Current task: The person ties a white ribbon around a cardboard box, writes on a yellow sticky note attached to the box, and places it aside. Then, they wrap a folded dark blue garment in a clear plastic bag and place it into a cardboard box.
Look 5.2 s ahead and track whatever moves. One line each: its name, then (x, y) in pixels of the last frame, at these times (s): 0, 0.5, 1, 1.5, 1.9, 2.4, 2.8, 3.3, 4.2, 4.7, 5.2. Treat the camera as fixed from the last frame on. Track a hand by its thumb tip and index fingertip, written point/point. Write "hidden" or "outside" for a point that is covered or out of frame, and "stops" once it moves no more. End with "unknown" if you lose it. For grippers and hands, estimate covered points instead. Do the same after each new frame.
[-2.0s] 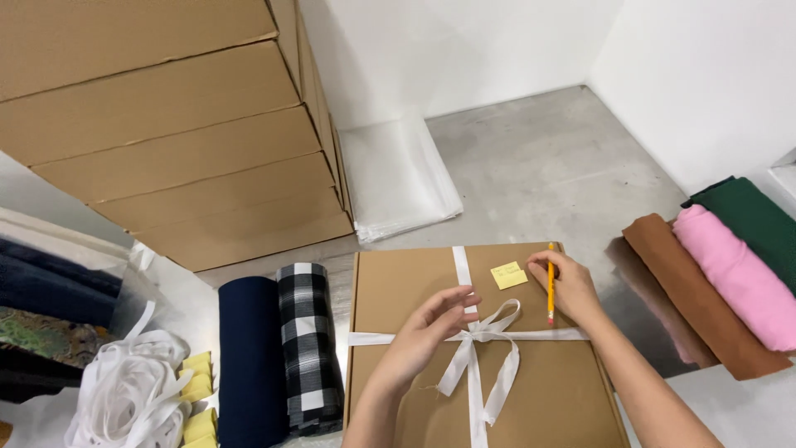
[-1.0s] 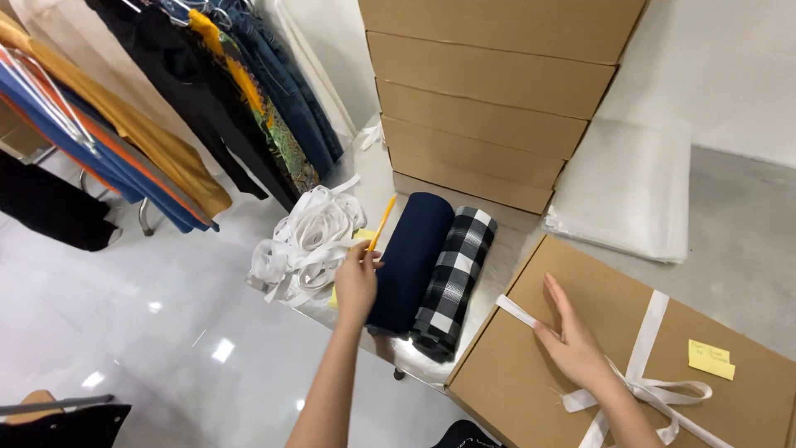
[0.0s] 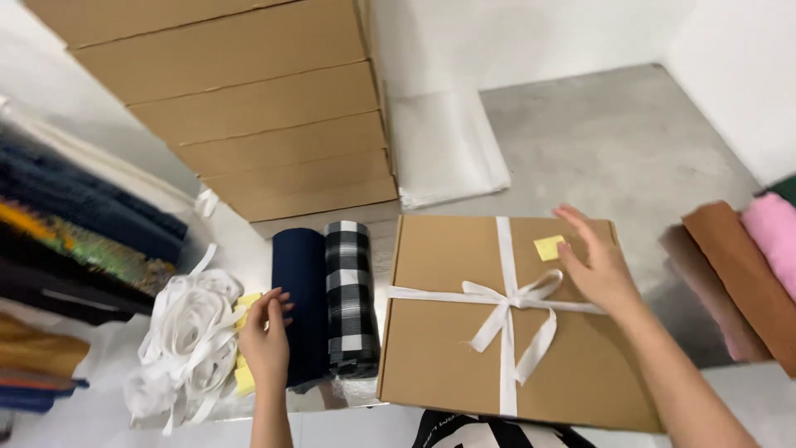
cardboard box with white ribbon and sticky note: (510, 311) (507, 318) (513, 313) (540, 233) (650, 75) (637, 102) (632, 97) (625, 111) stops
clear plastic bag: hidden hidden hidden hidden hidden hidden hidden hidden (450, 136) (446, 145) (503, 276)
left hand: (271, 302)/(280, 291) (410, 334)/(372, 299) (380, 339)/(410, 340) (407, 294)/(413, 278) (534, 146)/(502, 121) (585, 120)/(560, 123) (591, 127)/(555, 129) (535, 181)/(521, 183) (487, 279)/(454, 255) (465, 264)/(430, 262) (451, 276)/(438, 268)
right hand: (561, 245)/(556, 212) (674, 403)/(636, 404) (660, 392)/(645, 377) (750, 306)/(732, 287) outside outside/(787, 104) (779, 76)/(778, 126) (649, 140)/(642, 155) (490, 174)/(496, 177) (498, 193)/(494, 199) (582, 330)/(596, 345)

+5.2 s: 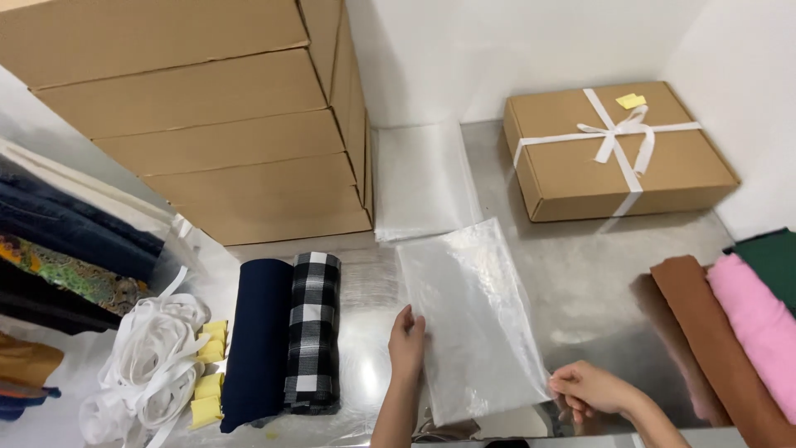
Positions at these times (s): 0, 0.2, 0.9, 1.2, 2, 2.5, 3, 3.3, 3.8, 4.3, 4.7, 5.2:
clear plastic bag: (473, 321) (480, 336) (471, 360) (470, 351) (519, 294) (491, 290) (481, 297) (486, 301) (484, 306) (466, 296) (472, 297) (476, 298)
left hand: (419, 319)/(409, 307) (427, 336)/(425, 333) (418, 380)/(418, 362) (435, 392)/(442, 376) (482, 229)/(493, 191) (438, 401)/(437, 430) (438, 423)/outside (431, 427)/outside (413, 421)/outside (371, 379)/(370, 395) (452, 430)/(439, 390) (442, 422)/(451, 402)
right hand: (550, 383)/(562, 401) (584, 380)/(577, 394) (491, 381)/(484, 357) (517, 369)/(507, 347) (560, 377)/(553, 383) (526, 391)/(515, 403) (435, 431)/outside (433, 424)/outside (459, 415)/(460, 447) (586, 398)/(579, 421) (597, 394)/(593, 422) (599, 401)/(592, 429)

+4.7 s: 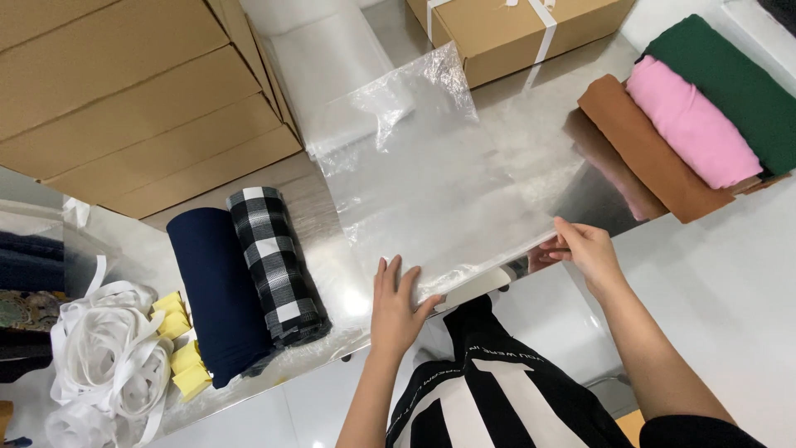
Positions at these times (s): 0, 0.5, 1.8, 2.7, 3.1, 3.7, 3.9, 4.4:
clear plastic bag: (423, 177) (427, 177) (411, 130) (404, 130) (399, 142) stops
rolled black and white plaid garment: (277, 266) (277, 266) (277, 266) (277, 266) (272, 266) (286, 275) (270, 269) (208, 291)
left hand: (440, 296)/(418, 269) (428, 296)/(432, 277) (380, 198)/(386, 166) (393, 235)/(402, 203) (314, 275)/(297, 253) (329, 292)/(312, 273) (318, 279)/(304, 259) (229, 283)/(192, 281)
right hand: (556, 220)/(558, 244) (558, 225)/(558, 250) (368, 129)/(367, 84) (425, 227)/(414, 184) (465, 270)/(456, 249) (454, 269)/(446, 240) (450, 267)/(445, 235) (388, 293)/(381, 266)

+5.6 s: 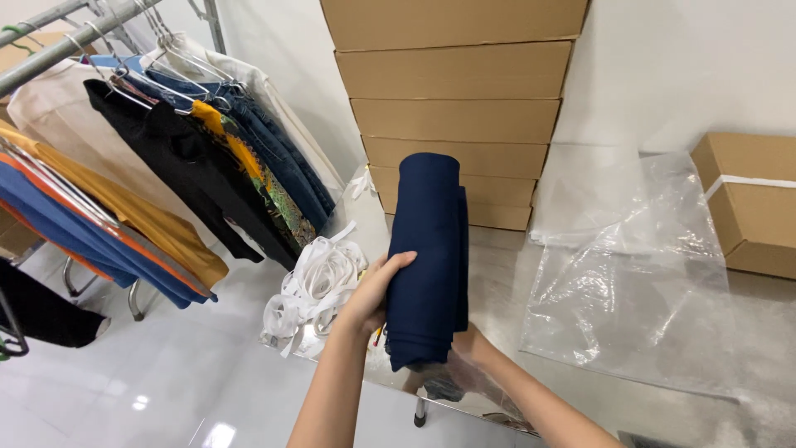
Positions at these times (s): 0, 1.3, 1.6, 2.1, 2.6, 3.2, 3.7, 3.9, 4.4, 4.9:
clear plastic bag: (628, 274) (621, 271) (624, 268) (642, 265) (647, 269) (650, 256) (667, 283) (671, 305) (704, 370) (723, 396)
rolled dark blue garment: (427, 261) (747, 436) (745, 443) (684, 440) outside outside (674, 416) (683, 373) (685, 367) (717, 396)
left hand: (422, 248)/(413, 250) (569, 355)/(564, 352) (555, 351)/(570, 348) (588, 335)/(596, 320) (554, 317)/(599, 300) (558, 305)/(610, 284) (582, 345)/(631, 342) (575, 373)/(635, 375) (590, 413)/(656, 444) (598, 422)/(591, 418)
right hand: (433, 319)/(430, 316) (743, 411)/(745, 403) (737, 425)/(742, 409) (664, 436)/(658, 388) outside/(660, 393) (698, 434)/(697, 407) (673, 377)/(659, 382) (696, 353)/(686, 360) (709, 364)/(751, 398) (742, 406)/(793, 442)

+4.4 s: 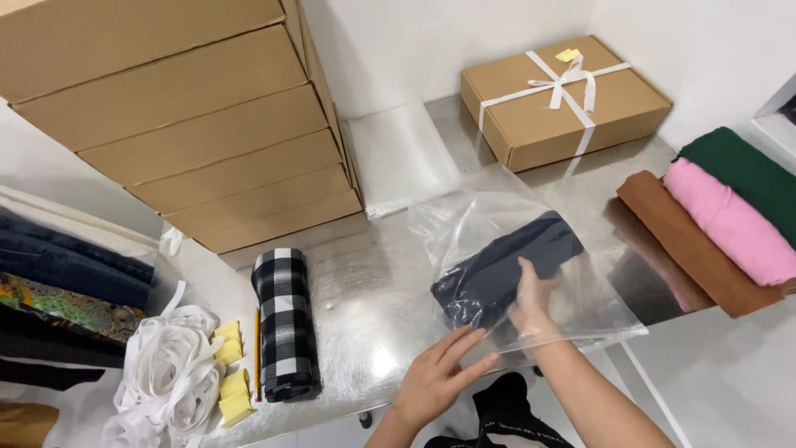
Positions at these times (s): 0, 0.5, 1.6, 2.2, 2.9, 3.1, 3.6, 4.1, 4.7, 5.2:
clear plastic bag: (516, 268) (536, 279) (527, 281) (502, 290) (483, 304) (485, 306) (486, 309) (480, 312) (473, 313) (462, 299)
rolled dark blue garment: (507, 270) (531, 282) (510, 267) (475, 250) (447, 231) (444, 225) (440, 227) (440, 227) (440, 227) (438, 235)
left hand: (452, 354)/(496, 354) (471, 350)/(466, 350) (465, 371)/(460, 382) (418, 327)/(421, 350) (423, 357)/(415, 379) (432, 362)/(424, 385) (421, 356)/(418, 377) (410, 345)/(411, 346) (393, 350)/(393, 352) (394, 271)/(390, 258)
right hand: (520, 259)/(555, 268) (547, 280)/(583, 286) (491, 331)/(486, 302) (467, 304)/(460, 273) (454, 276)/(440, 250) (437, 272)/(434, 243) (499, 279)/(509, 246) (569, 371)/(567, 337) (615, 324)/(595, 317) (483, 224)/(468, 222)

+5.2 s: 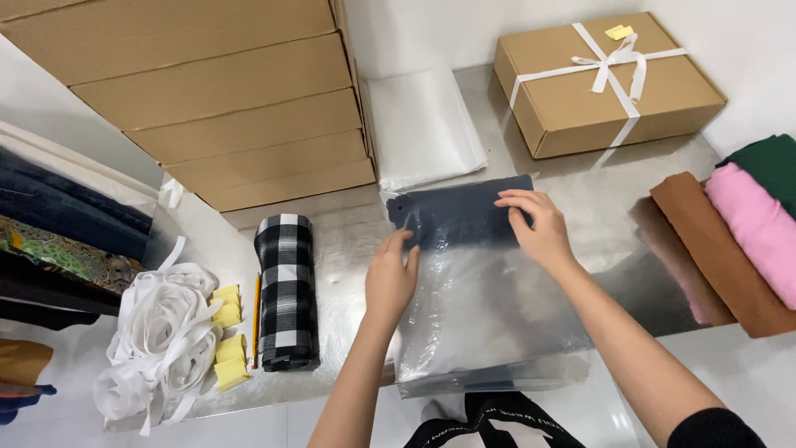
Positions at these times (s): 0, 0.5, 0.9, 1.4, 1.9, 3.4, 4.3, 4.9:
clear plastic bag: (483, 286) (478, 280) (480, 279) (482, 270) (484, 261) (482, 263) (490, 275) (486, 265)
rolled dark blue garment: (461, 215) (462, 217) (460, 216) (463, 202) (467, 182) stops
left hand: (414, 250)/(410, 235) (451, 258)/(443, 224) (443, 282)/(438, 256) (464, 270)/(442, 239) (467, 247)/(444, 220) (432, 301)/(425, 280) (588, 372)/(572, 309) (583, 277)/(576, 286)
right hand: (513, 210)/(498, 205) (481, 249)/(471, 218) (478, 265)/(470, 247) (482, 255)/(474, 237) (485, 235)/(478, 218) (575, 304)/(588, 284) (626, 323)/(597, 322) (587, 282)/(580, 292)

